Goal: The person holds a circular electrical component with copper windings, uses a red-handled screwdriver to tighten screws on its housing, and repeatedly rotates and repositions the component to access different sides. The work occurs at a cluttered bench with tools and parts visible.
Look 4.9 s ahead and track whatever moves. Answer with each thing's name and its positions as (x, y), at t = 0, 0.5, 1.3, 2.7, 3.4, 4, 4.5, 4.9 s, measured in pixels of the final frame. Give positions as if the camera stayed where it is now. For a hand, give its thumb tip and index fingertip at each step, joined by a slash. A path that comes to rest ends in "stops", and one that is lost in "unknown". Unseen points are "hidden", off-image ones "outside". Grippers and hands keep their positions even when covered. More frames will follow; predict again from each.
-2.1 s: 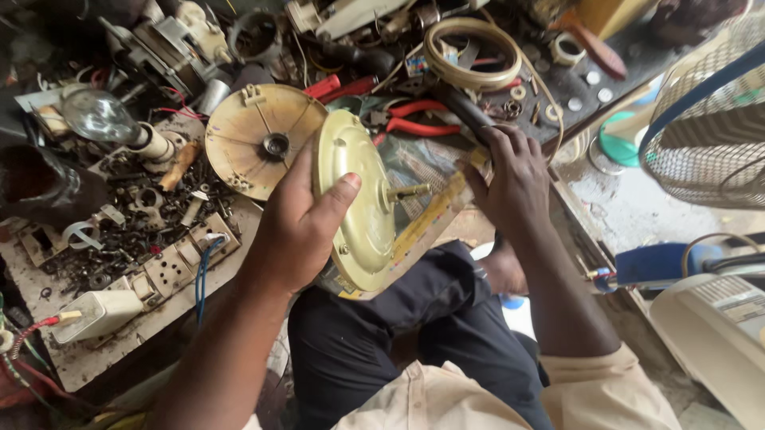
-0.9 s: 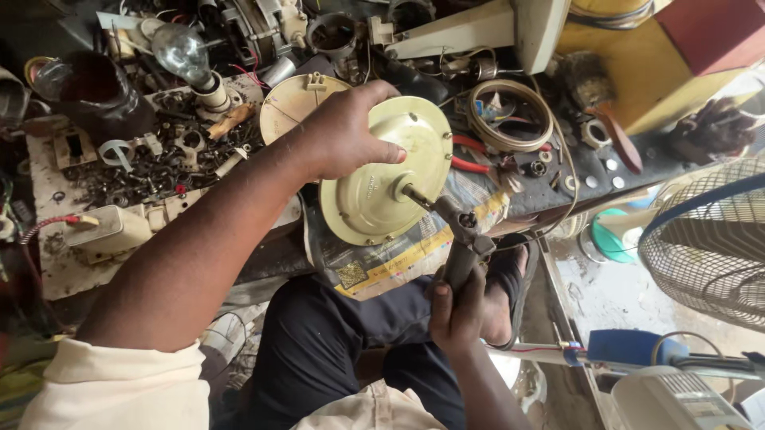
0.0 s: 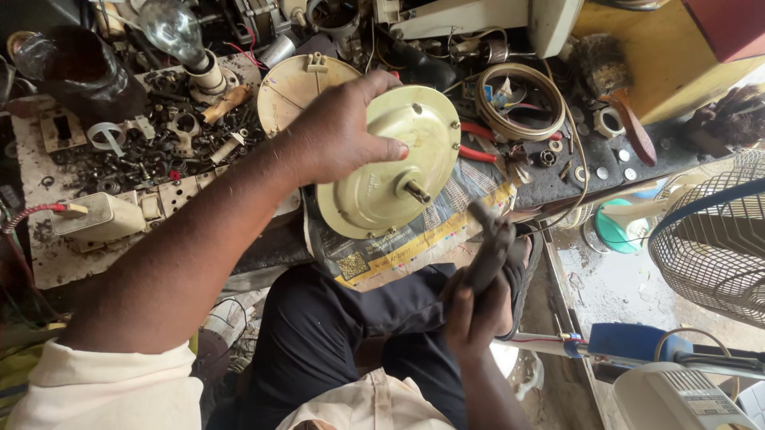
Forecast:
cream fan motor housing with copper windings: (388, 164) (389, 189) (431, 181) (428, 188) (424, 163) (419, 143) stops
black-handled hammer: (486, 260) (473, 133) (512, 167) stops
left hand: (403, 155)/(399, 95) (399, 174)/(382, 121) (423, 176)/(416, 100) (408, 212)/(397, 170) (386, 120)/(383, 120) (390, 119)/(374, 92) (385, 114)/(369, 87) (385, 142)/(375, 83)
right hand: (465, 286)/(478, 263) (481, 161)/(494, 130) (463, 225)/(486, 195) (397, 252)/(481, 193) (498, 185)/(490, 144) (488, 170)/(480, 145) (480, 167)/(477, 143) (474, 168)/(476, 142)

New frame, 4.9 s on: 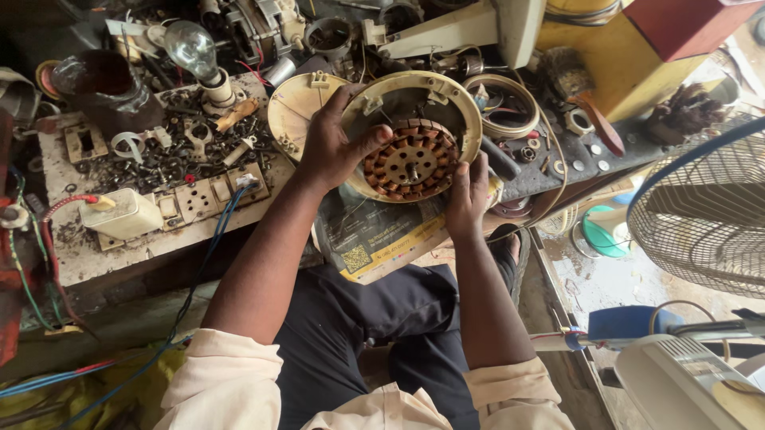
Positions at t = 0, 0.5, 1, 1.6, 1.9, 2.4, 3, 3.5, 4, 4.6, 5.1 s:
left hand: (389, 134)/(376, 89) (395, 140)/(359, 76) (399, 143)/(357, 77) (402, 140)/(370, 90) (401, 138)/(368, 91) (388, 124)/(367, 92) (386, 124)/(368, 91) (387, 124)/(368, 91) (387, 126)/(367, 94) (390, 137)/(371, 102) (388, 130)/(366, 106)
right hand: (464, 163)/(464, 143) (456, 172)/(461, 143) (460, 168)/(463, 145) (461, 163)/(457, 149) (460, 165)/(458, 150) (462, 169)/(460, 147) (462, 175)/(465, 138) (454, 168)/(463, 143) (454, 177)/(466, 140) (463, 168)/(461, 147) (466, 159)/(458, 147)

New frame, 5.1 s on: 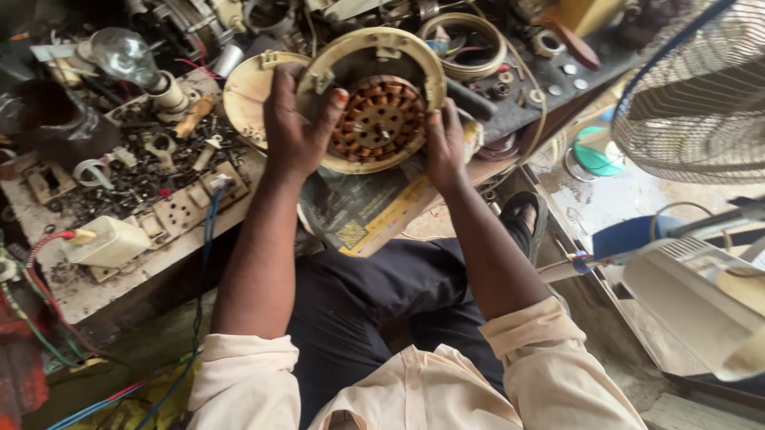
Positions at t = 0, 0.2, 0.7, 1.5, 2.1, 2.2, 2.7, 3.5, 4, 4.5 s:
cream fan motor housing with copper windings: (372, 102) (369, 105) (366, 110) (377, 149) (379, 146) (381, 147) (385, 147) (386, 129) (369, 154) (364, 144)
left hand: (342, 94)/(316, 75) (334, 98)/(313, 81) (333, 101)/(309, 95) (334, 146)/(313, 129) (336, 129)/(322, 121) (335, 130)/(320, 122) (341, 129)/(320, 119) (319, 109)/(316, 106) (317, 139)/(320, 131) (312, 144)/(319, 130)
right hand: (434, 109)/(424, 99) (432, 115)/(422, 101) (429, 131)/(421, 101) (417, 148)/(410, 148) (416, 160)/(411, 147) (422, 153)/(411, 147) (449, 157)/(421, 152) (432, 136)/(423, 107) (439, 170)/(432, 149) (354, 66)/(338, 63)

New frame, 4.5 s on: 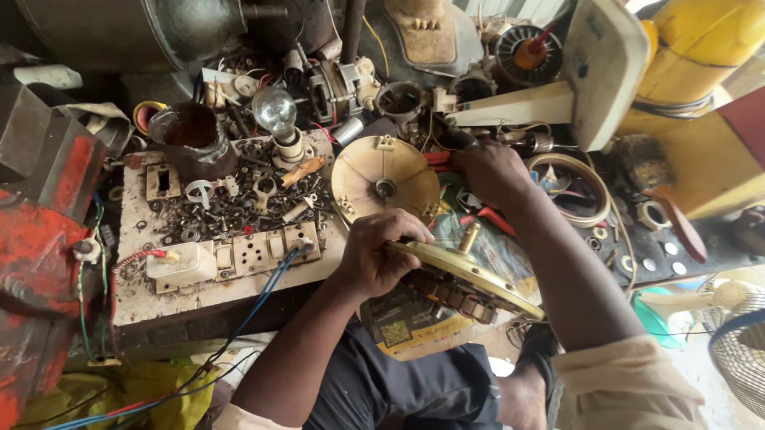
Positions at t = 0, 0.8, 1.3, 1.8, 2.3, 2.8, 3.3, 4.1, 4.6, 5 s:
red-handled screwdriver: (438, 158) (438, 163) (485, 156) (544, 420) (498, 342) (518, 376) (514, 350) (507, 337) (544, 387) (517, 335)
left hand: (418, 264)/(422, 239) (423, 265)/(422, 237) (422, 270)/(423, 237) (430, 273)/(425, 236) (433, 284)/(422, 241) (438, 286)/(422, 238) (439, 288)/(424, 239) (440, 285)/(425, 239) (444, 294)/(427, 241) (444, 296)/(428, 243)
right hand: (464, 169)/(449, 160) (442, 165)/(429, 141) (492, 165)/(497, 142) (542, 374)/(579, 348) (488, 368)/(515, 320) (503, 374)/(515, 366) (493, 384)/(512, 339) (500, 367)/(520, 338) (532, 396)/(557, 376) (488, 362)/(512, 314)

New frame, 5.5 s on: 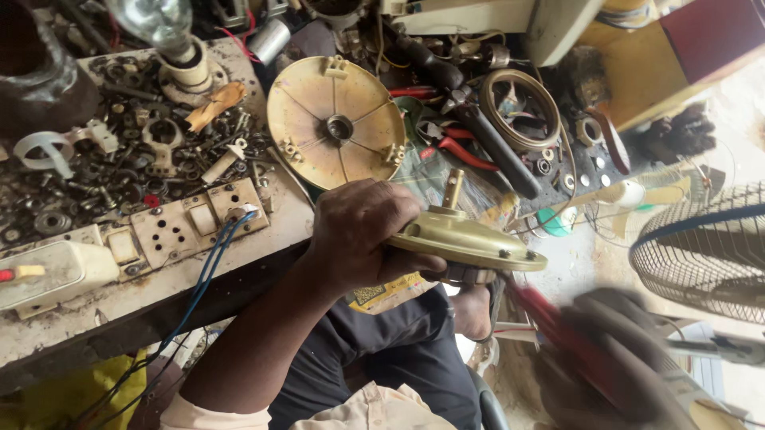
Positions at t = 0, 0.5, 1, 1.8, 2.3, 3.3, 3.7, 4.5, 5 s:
cream fan motor housing with copper windings: (461, 244) (468, 241) (469, 240) (471, 241) (466, 249) (513, 266) (516, 270) stops
red-handled screwdriver: (544, 317) (561, 326) (557, 316) (606, 372) (571, 312) (571, 357) (559, 354) (603, 374) (573, 355)
left hand: (446, 273)/(416, 208) (446, 260)/(420, 206) (440, 260)/(414, 205) (445, 262)/(418, 209) (446, 260)/(422, 209) (467, 279)/(505, 245) (464, 283)/(504, 251) (464, 284)/(511, 251) (465, 289)/(512, 257)
right hand: (517, 326)/(560, 312) (518, 346)/(638, 365) (509, 322)/(638, 342) (521, 348)/(619, 358) (548, 307)/(656, 336) (543, 331)/(629, 377) (534, 333)/(614, 365) (571, 347)/(673, 396) (536, 333)/(605, 365)

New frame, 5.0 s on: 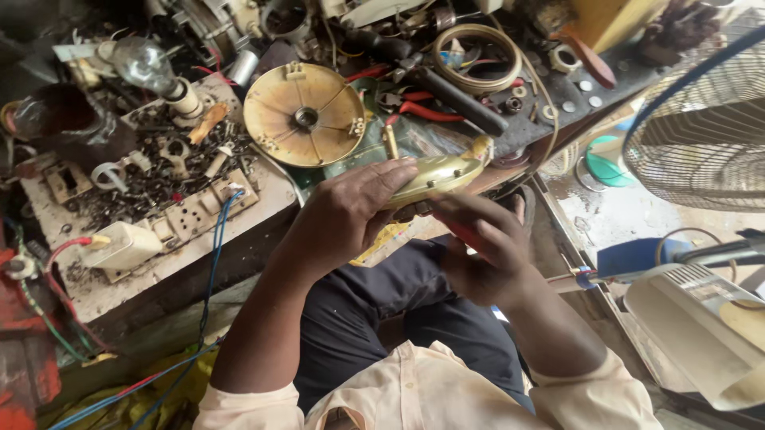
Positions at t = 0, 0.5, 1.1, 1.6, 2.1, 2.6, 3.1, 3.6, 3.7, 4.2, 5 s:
cream fan motor housing with copper windings: (428, 183) (424, 182) (425, 184) (422, 185) (423, 183) (421, 185) (416, 183) (416, 185) (415, 184) stops
red-handled screwdriver: (472, 229) (475, 235) (459, 227) (474, 236) (449, 229) (438, 225) (598, 320) (443, 238) (446, 238) (545, 278) (449, 217)
right hand: (456, 228)/(475, 219) (468, 237)/(467, 222) (453, 232)/(470, 214) (466, 237)/(504, 223) (441, 233)/(458, 214) (442, 226)/(441, 209) (640, 374)/(636, 316) (423, 230)/(444, 196) (425, 231)/(448, 196) (541, 282)/(570, 232) (435, 223)/(473, 197)

